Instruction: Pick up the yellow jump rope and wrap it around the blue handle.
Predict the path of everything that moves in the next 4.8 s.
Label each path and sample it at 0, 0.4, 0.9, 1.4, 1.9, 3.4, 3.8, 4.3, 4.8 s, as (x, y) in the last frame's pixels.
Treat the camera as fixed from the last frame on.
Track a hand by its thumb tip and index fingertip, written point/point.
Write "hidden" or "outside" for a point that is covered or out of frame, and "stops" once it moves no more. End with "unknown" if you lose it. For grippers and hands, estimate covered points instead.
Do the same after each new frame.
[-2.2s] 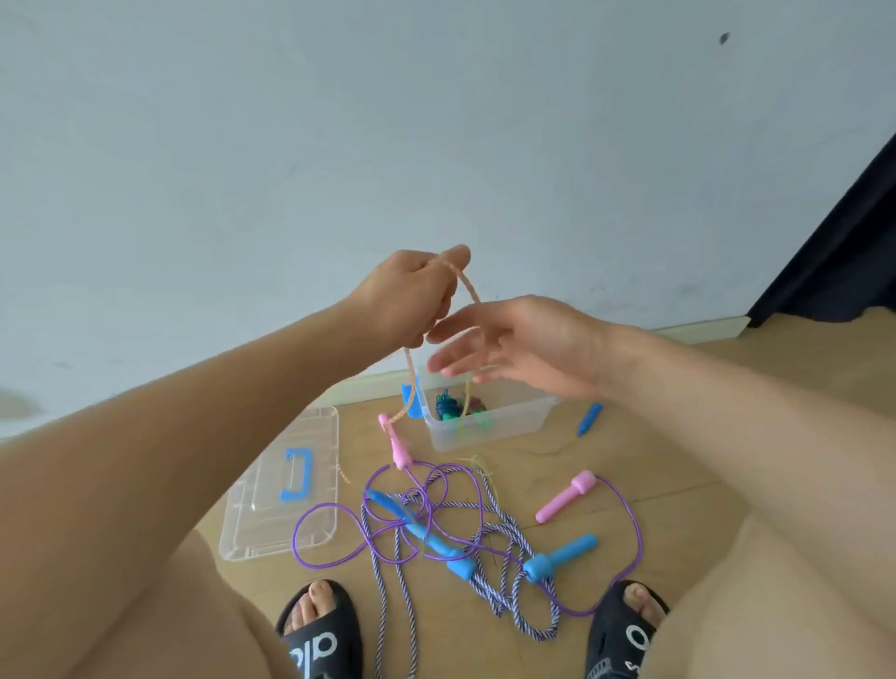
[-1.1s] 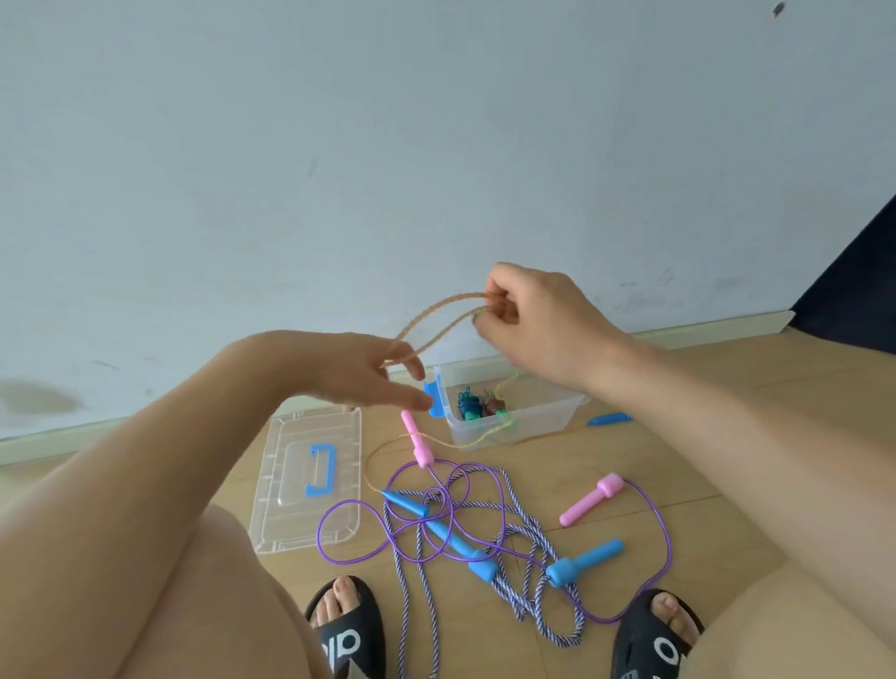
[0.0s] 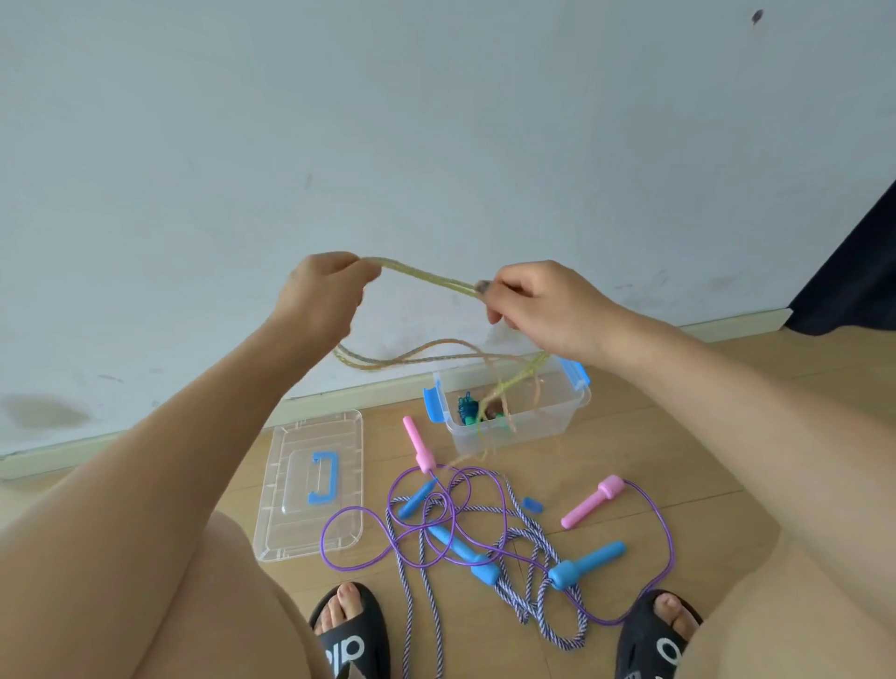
yellow jump rope with blue handles: (455, 343) (461, 328) (457, 355) (482, 378) (468, 339) (458, 339) (455, 335) (477, 360) (474, 366)
left hand: (377, 268)/(361, 302) (380, 301)/(344, 325) (392, 272)/(362, 306) (469, 351)/(479, 358) (408, 328)/(358, 342) (406, 326)/(384, 355) (344, 322)/(330, 355) (438, 317)/(450, 322) (459, 334)/(437, 359)
right hand: (477, 282)/(492, 322) (495, 285)/(518, 324) (477, 315)/(505, 351) (457, 290)/(473, 327) (495, 319)/(508, 346) (487, 318)/(508, 345) (517, 316)/(537, 343) (488, 319)/(504, 346) (482, 325)/(499, 356)

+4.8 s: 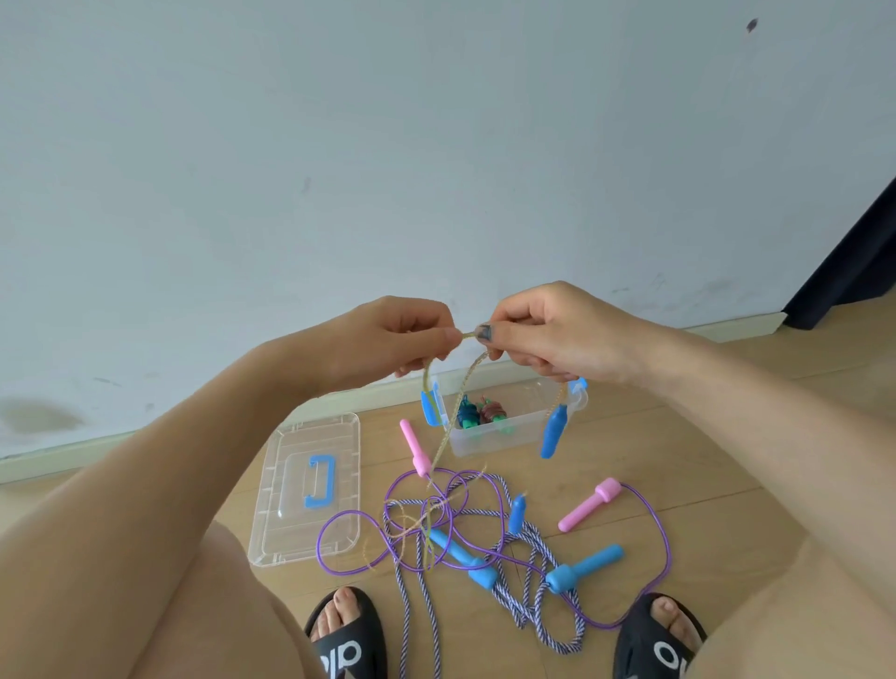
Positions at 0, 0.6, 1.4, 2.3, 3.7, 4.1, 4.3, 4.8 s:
yellow jump rope with blue handles: (473, 371) (509, 383) (486, 404) (473, 335) (430, 314) (453, 373) (474, 392) (492, 322)
left hand: (458, 339)/(436, 364) (275, 382)/(261, 404) (528, 362)/(502, 394) (478, 350)/(469, 366) (429, 326)/(430, 347) (462, 384)/(445, 375) (489, 408)/(467, 402) (489, 331)/(488, 361)
right hand: (481, 331)/(498, 361) (519, 330)/(536, 353) (505, 272)/(494, 271) (585, 275)/(584, 277) (481, 381)/(467, 370) (474, 369)/(491, 394) (480, 374)/(488, 405) (494, 326)/(500, 335)

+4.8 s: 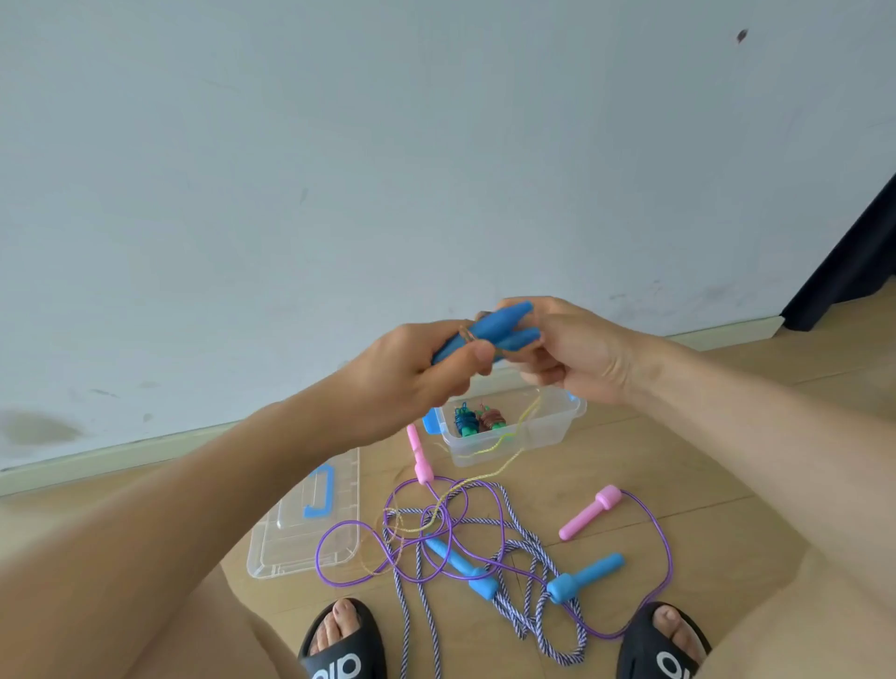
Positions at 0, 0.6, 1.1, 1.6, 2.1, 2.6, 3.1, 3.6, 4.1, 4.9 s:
yellow jump rope with blue handles: (487, 333) (440, 338) (485, 398) (474, 323) (433, 357) (459, 381) (502, 387) (415, 338) (484, 408) (403, 354)
left hand: (484, 342)/(483, 372) (439, 349)/(418, 364) (476, 419)/(442, 406) (463, 360)/(457, 370) (425, 371)/(402, 382) (456, 394)/(427, 402) (489, 414)/(467, 424) (409, 361)/(396, 380) (466, 420)/(438, 421) (399, 371)/(368, 388)
right hand: (489, 337)/(495, 346) (462, 358)/(495, 387) (446, 340)/(498, 360) (470, 344)/(488, 369) (446, 356)/(503, 380) (419, 341)/(475, 361) (453, 353)/(494, 374) (461, 360)/(507, 403) (418, 337)/(487, 348) (452, 373)/(512, 410)

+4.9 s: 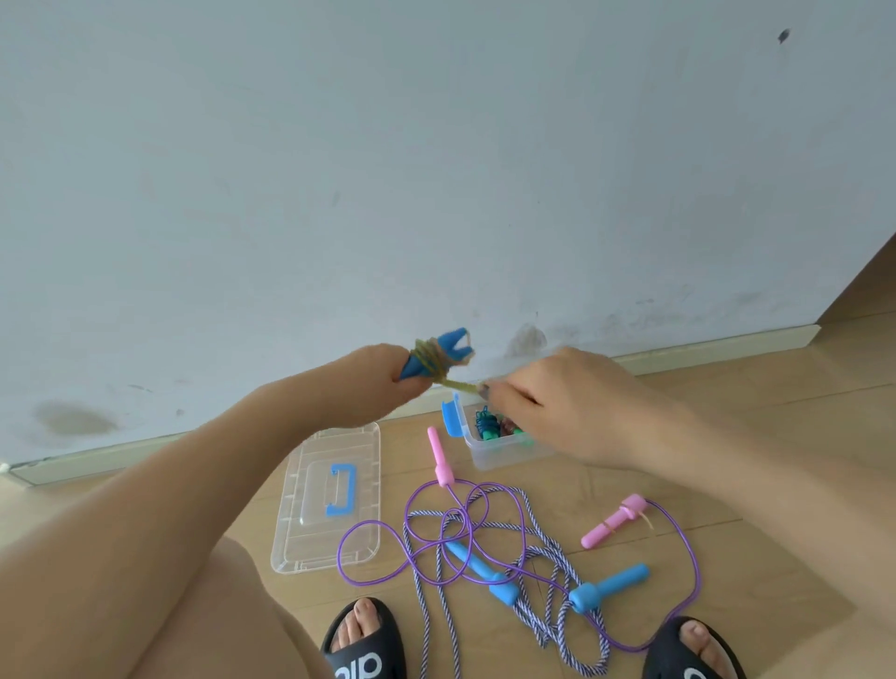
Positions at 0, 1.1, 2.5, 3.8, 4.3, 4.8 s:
yellow jump rope with blue handles: (434, 357) (533, 415) (432, 365) (452, 370) (526, 413) (446, 320)
left hand: (429, 373)/(398, 389) (527, 451)/(500, 457) (428, 382)/(406, 376) (450, 398)/(437, 387) (517, 436)/(490, 423) (454, 349)/(440, 356)
right hand: (484, 377)/(545, 415) (508, 370)/(550, 377) (467, 390)/(520, 404) (495, 362)/(560, 379) (475, 344)/(549, 344) (512, 329)/(553, 383)

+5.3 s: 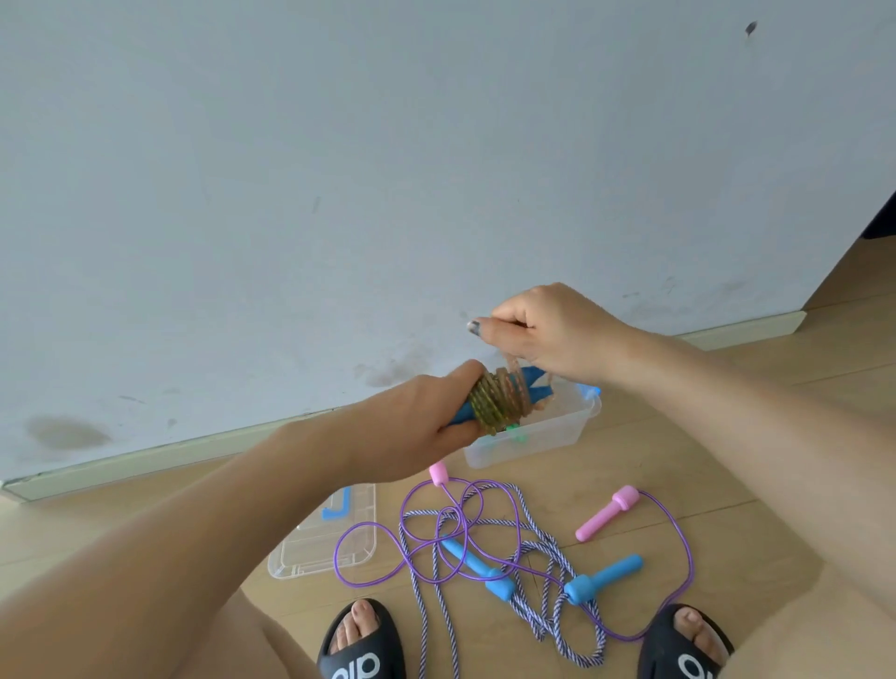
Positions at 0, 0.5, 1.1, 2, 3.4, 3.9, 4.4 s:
yellow jump rope with blue handles: (500, 398) (484, 395) (484, 397) (461, 377) (470, 360) stops
left hand: (485, 421)/(467, 406) (468, 415)/(483, 366) (499, 387)/(473, 391) (463, 338)/(465, 365) (471, 338)/(464, 356) stops
right hand: (470, 323)/(535, 336) (477, 355)/(490, 395) (464, 344)/(501, 373) (504, 338)/(496, 354) (501, 355)/(492, 334) (502, 354)/(495, 338) (515, 359)/(495, 351)

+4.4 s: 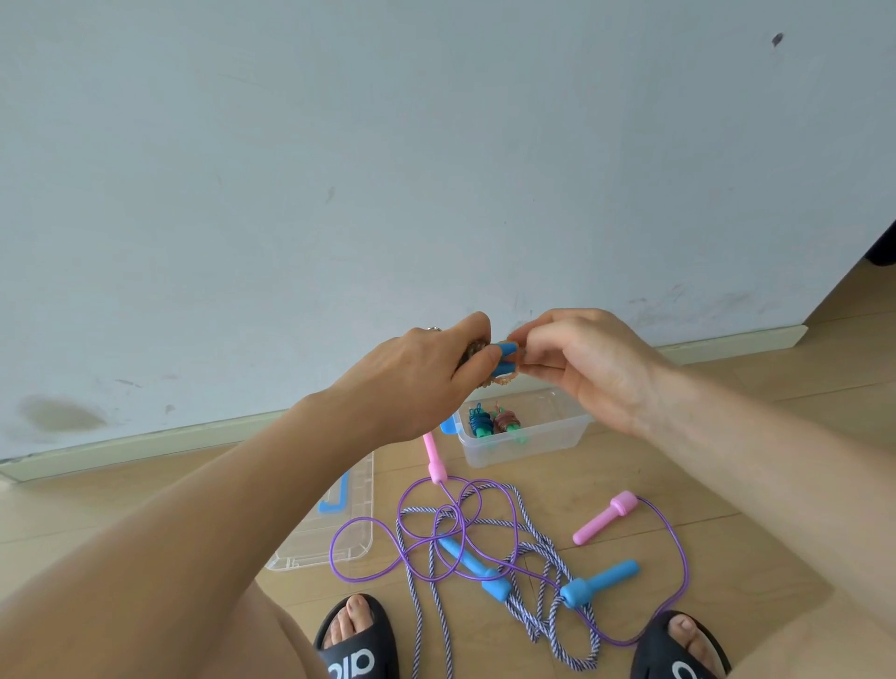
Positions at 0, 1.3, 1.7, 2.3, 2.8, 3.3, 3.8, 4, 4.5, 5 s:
yellow jump rope with blue handles: (486, 360) (483, 356) (487, 349) (468, 357) (482, 352) (537, 340) (535, 357) (537, 382) (530, 411) (530, 406)
left hand: (492, 343)/(477, 358) (487, 336)/(479, 357) (489, 331)/(480, 348) (472, 321)/(470, 341) (481, 317)/(484, 337) (535, 315)/(551, 337) (515, 338)/(523, 366) (505, 386)/(510, 401) (504, 422)/(503, 432) (504, 419)/(498, 421)
right hand: (532, 361)/(511, 352) (502, 368)/(500, 349) (513, 359)/(521, 336) (498, 354)/(493, 342) (513, 334)/(514, 354) (548, 311)/(552, 323) (530, 367)/(529, 364) (536, 391)/(536, 387) (530, 416)/(537, 417) (542, 400)/(545, 400)

